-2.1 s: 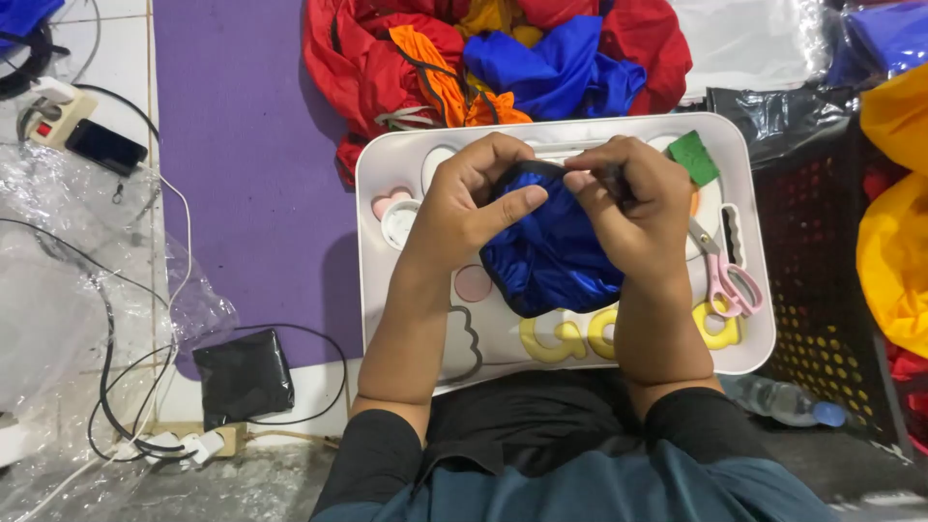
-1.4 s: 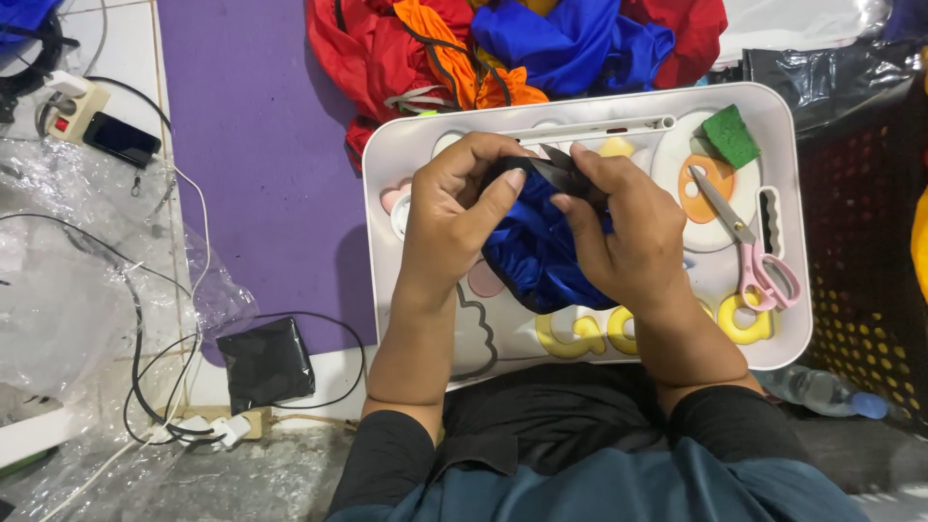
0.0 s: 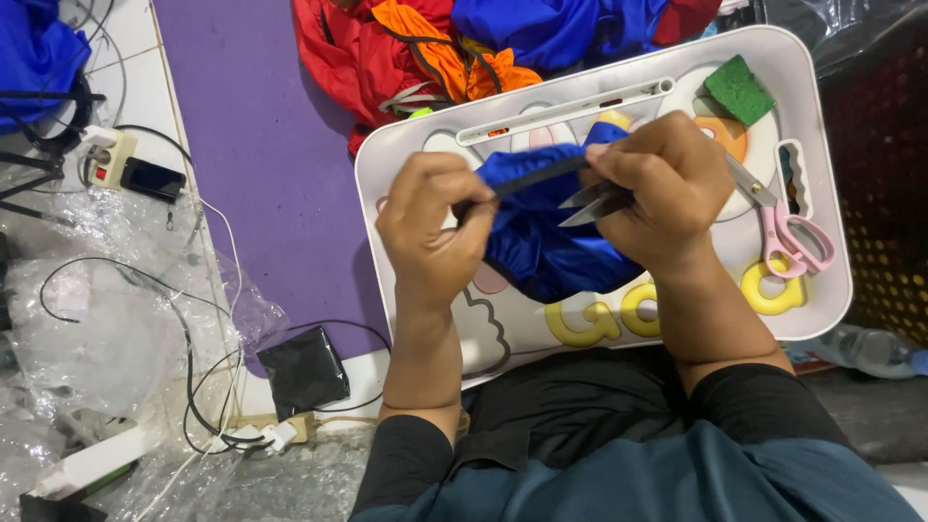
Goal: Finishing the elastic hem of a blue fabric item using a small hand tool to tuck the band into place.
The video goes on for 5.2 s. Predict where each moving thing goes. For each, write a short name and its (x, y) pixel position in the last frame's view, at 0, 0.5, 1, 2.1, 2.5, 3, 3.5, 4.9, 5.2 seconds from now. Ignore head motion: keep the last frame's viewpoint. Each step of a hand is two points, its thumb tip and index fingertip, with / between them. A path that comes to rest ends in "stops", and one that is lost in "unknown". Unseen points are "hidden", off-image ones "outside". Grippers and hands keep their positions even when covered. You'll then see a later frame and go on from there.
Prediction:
blue fabric cover with black elastic hem: (551, 225) (538, 210) (546, 217) (533, 218) (522, 233) (542, 229) (559, 240) (535, 203) (528, 208)
small black thread snips: (597, 202) (637, 214) hidden (622, 127) (544, 160) (609, 161) (628, 249) (658, 215) (653, 219)
left hand: (491, 193)/(485, 193) (431, 188)/(424, 215) (473, 183)/(484, 184) (481, 189)/(468, 171) (476, 189)/(478, 173) (491, 215)/(485, 203) (537, 269)/(537, 245) (428, 191)/(449, 208) (457, 194)/(444, 210)
right hand: (582, 148)/(601, 163) (619, 138)/(638, 171) (623, 139)/(625, 143) (595, 159)/(600, 98) (542, 180)/(542, 136) (598, 178)/(588, 127) (563, 228)/(570, 208) (670, 131)/(666, 146) (637, 138)/(658, 152)

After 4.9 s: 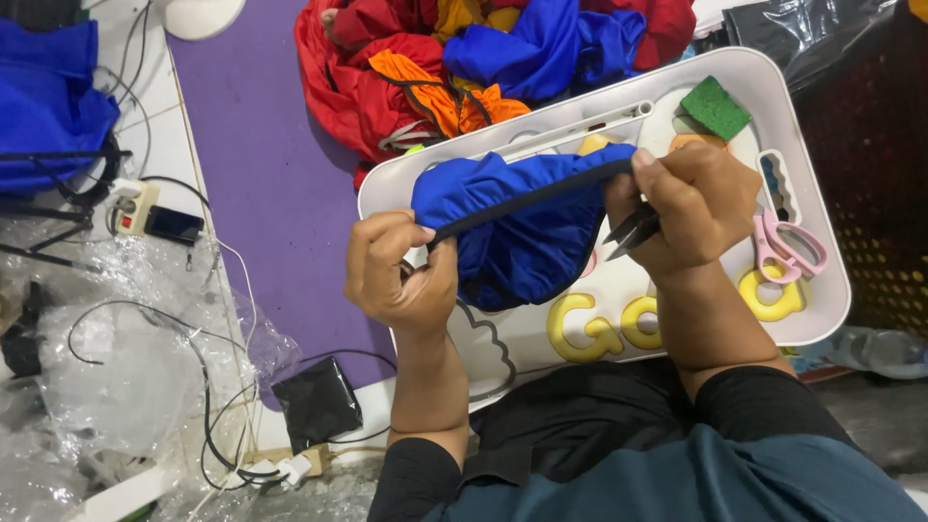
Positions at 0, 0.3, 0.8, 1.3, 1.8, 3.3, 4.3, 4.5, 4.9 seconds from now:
blue fabric cover with black elastic hem: (515, 225) (511, 230) (489, 243) (521, 198) (528, 253) (494, 216) (500, 225) (503, 218) (488, 223)
small black thread snips: (634, 229) (631, 233) (556, 264) (674, 208) (682, 185) (588, 266) (612, 272) (630, 268) (588, 236)
left hand: (415, 220)/(434, 235) (444, 221)/(430, 238) (454, 215)/(468, 226) (453, 216)/(439, 211) (441, 221)/(450, 236) (460, 217)/(457, 215) (500, 235)/(487, 234) (462, 226)/(465, 240) (458, 232)/(445, 245)
right hand: (637, 150)/(634, 164) (608, 158)/(628, 170) (524, 212)/(524, 206) (627, 160)/(645, 155) (611, 162)/(626, 165) (545, 219)/(543, 212) (576, 213)/(582, 215) (590, 205)/(600, 213) (554, 223)/(561, 194)

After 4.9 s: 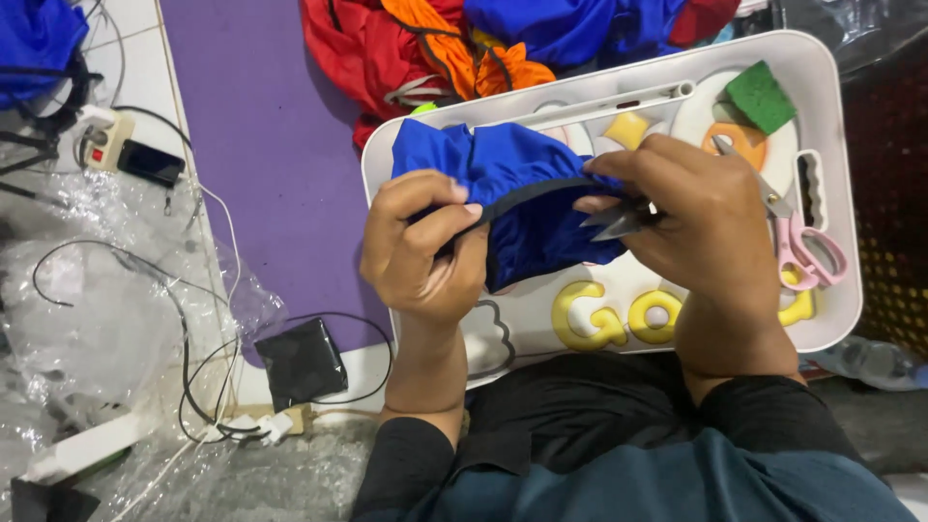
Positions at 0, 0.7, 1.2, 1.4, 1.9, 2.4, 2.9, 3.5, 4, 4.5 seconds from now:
blue fabric cover with black elastic hem: (515, 196) (502, 181) (502, 179) (502, 179) (494, 179) (508, 184) (528, 185) (532, 213) (526, 210) (523, 200)
small black thread snips: (621, 219) (543, 220) (536, 222) (533, 222) (539, 223) (586, 208) (594, 157) (573, 161) (541, 179) (542, 179)
left hand: (481, 202)/(469, 218) (487, 200)/(472, 223) (495, 203)/(491, 238) (494, 203)/(490, 238) (485, 195)/(495, 236) (517, 189)/(485, 232) (539, 197)/(524, 181) (504, 165)/(494, 157) (493, 153)/(490, 177) (499, 164)/(506, 187)
right hand: (584, 200)/(597, 169) (539, 239)/(554, 195) (532, 242)/(548, 202) (531, 244)/(549, 207) (545, 235)/(545, 198) (578, 228)/(577, 171) (589, 174)/(583, 127) (573, 179)/(575, 123) (552, 195)/(552, 154) (560, 192)/(554, 160)

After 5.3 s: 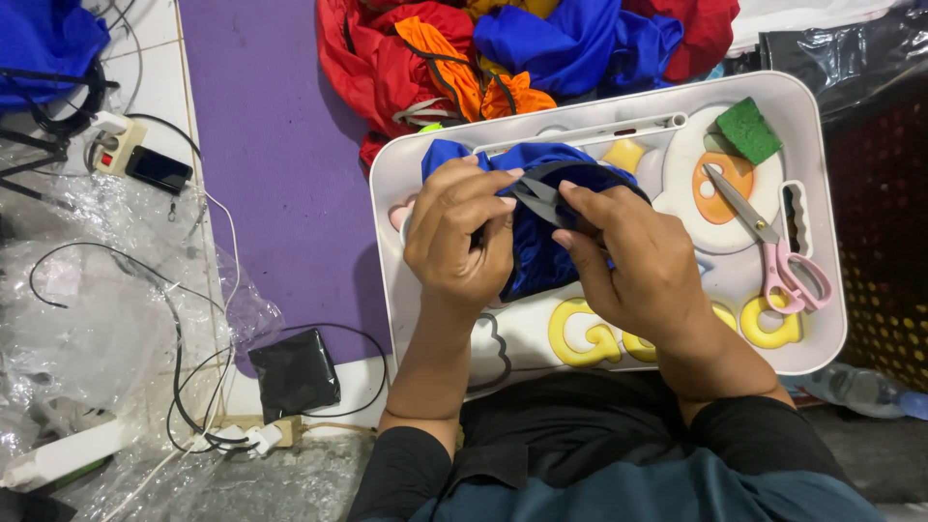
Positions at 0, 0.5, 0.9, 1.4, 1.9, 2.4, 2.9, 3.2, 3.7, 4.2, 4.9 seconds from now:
blue fabric cover with black elastic hem: (536, 215) (533, 213) (535, 212) (536, 210) (534, 213) (533, 208) (531, 214) (542, 219) (543, 234) (556, 237) (566, 247)
small black thread snips: (548, 203) (548, 207) (576, 208) (572, 208) (570, 207) (548, 210) (563, 204) (618, 184) (617, 206) (645, 190) (632, 198)
left hand: (512, 178)/(512, 208) (509, 185)/(519, 212) (506, 187)/(519, 212) (509, 193)/(517, 218) (498, 190)/(513, 217) (493, 186)/(509, 220) (508, 179)/(496, 180) (519, 181)/(516, 176) (518, 201)/(533, 193) (513, 205)/(526, 182) (554, 216)/(564, 218)
right hand: (565, 218)/(560, 186) (559, 223)/(558, 192) (583, 227)/(587, 188) (579, 224)/(582, 189) (580, 220)/(580, 186) (555, 218)/(554, 191) (572, 217)/(573, 179) (620, 198)/(625, 158) (571, 189)/(573, 181) (603, 167)/(607, 169) (589, 185)/(584, 193)

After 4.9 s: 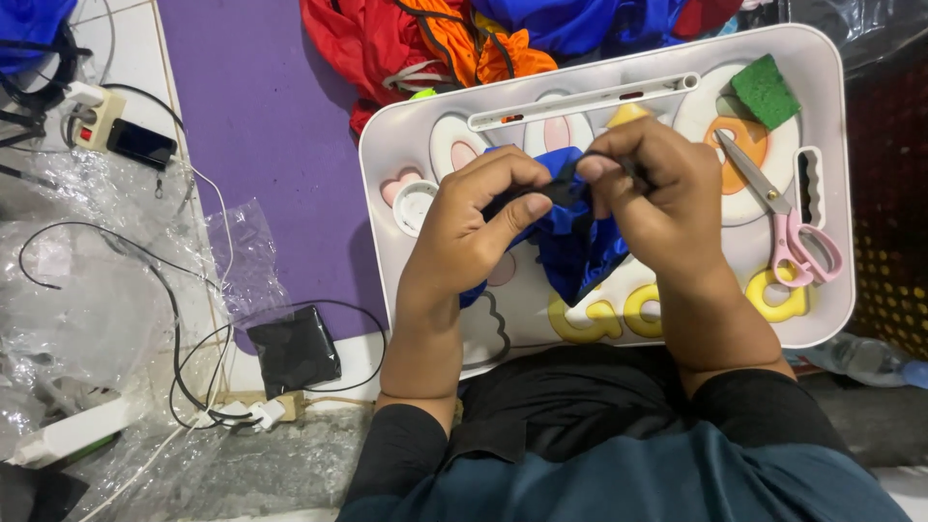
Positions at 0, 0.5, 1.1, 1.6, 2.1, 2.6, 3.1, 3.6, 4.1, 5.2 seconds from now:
blue fabric cover with black elastic hem: (563, 225) (562, 225) (556, 222) (551, 196) (545, 187) (557, 191) (551, 225) (546, 221) (560, 219) (574, 219)
small black thread snips: (632, 171) (620, 163) (620, 227) (629, 232) (628, 243) (702, 169) (747, 121) (714, 125) (661, 193) (669, 233)
left hand: (549, 192)/(560, 194) (542, 213)/(545, 195) (546, 187)/(560, 181) (494, 172)/(501, 199) (481, 189)/(494, 213) (522, 171)/(513, 153) (469, 179)/(478, 186) (466, 172)/(475, 179) (521, 165)/(516, 163) (530, 178)/(527, 179)
right hand: (586, 158)/(581, 167) (577, 159)/(588, 154) (561, 210)/(584, 160) (608, 148)/(619, 170) (607, 160)/(612, 178) (651, 132)/(657, 125) (683, 116)/(681, 118) (656, 119)/(659, 120) (603, 161)/(602, 141) (619, 196)/(610, 177)

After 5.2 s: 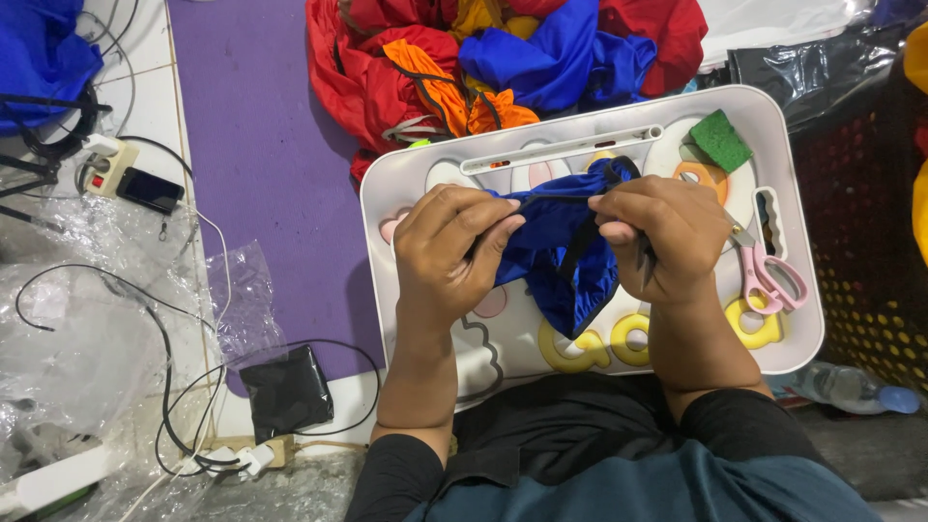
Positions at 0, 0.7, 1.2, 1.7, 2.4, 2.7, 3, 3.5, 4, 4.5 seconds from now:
small black thread snips: (647, 255) (711, 315) (673, 247) (670, 249) (647, 284) (586, 283) (643, 278) (650, 252) (651, 266) (689, 250)
left hand: (524, 208)/(521, 209) (522, 217)/(516, 210) (524, 219)/(518, 213) (526, 209)/(526, 208) (524, 216)/(524, 213) (519, 223)/(517, 222) (496, 213)/(495, 217) (478, 200)/(493, 214) (489, 218)/(497, 234) (464, 210)/(472, 226)
right hand: (602, 223)/(593, 207) (669, 287)/(651, 244) (629, 215)/(620, 180) (634, 215)/(611, 176) (598, 236)/(570, 209) (560, 215)/(556, 222) (625, 196)/(617, 218) (624, 186)/(628, 186) (647, 187)/(634, 197) (683, 179)/(675, 203)

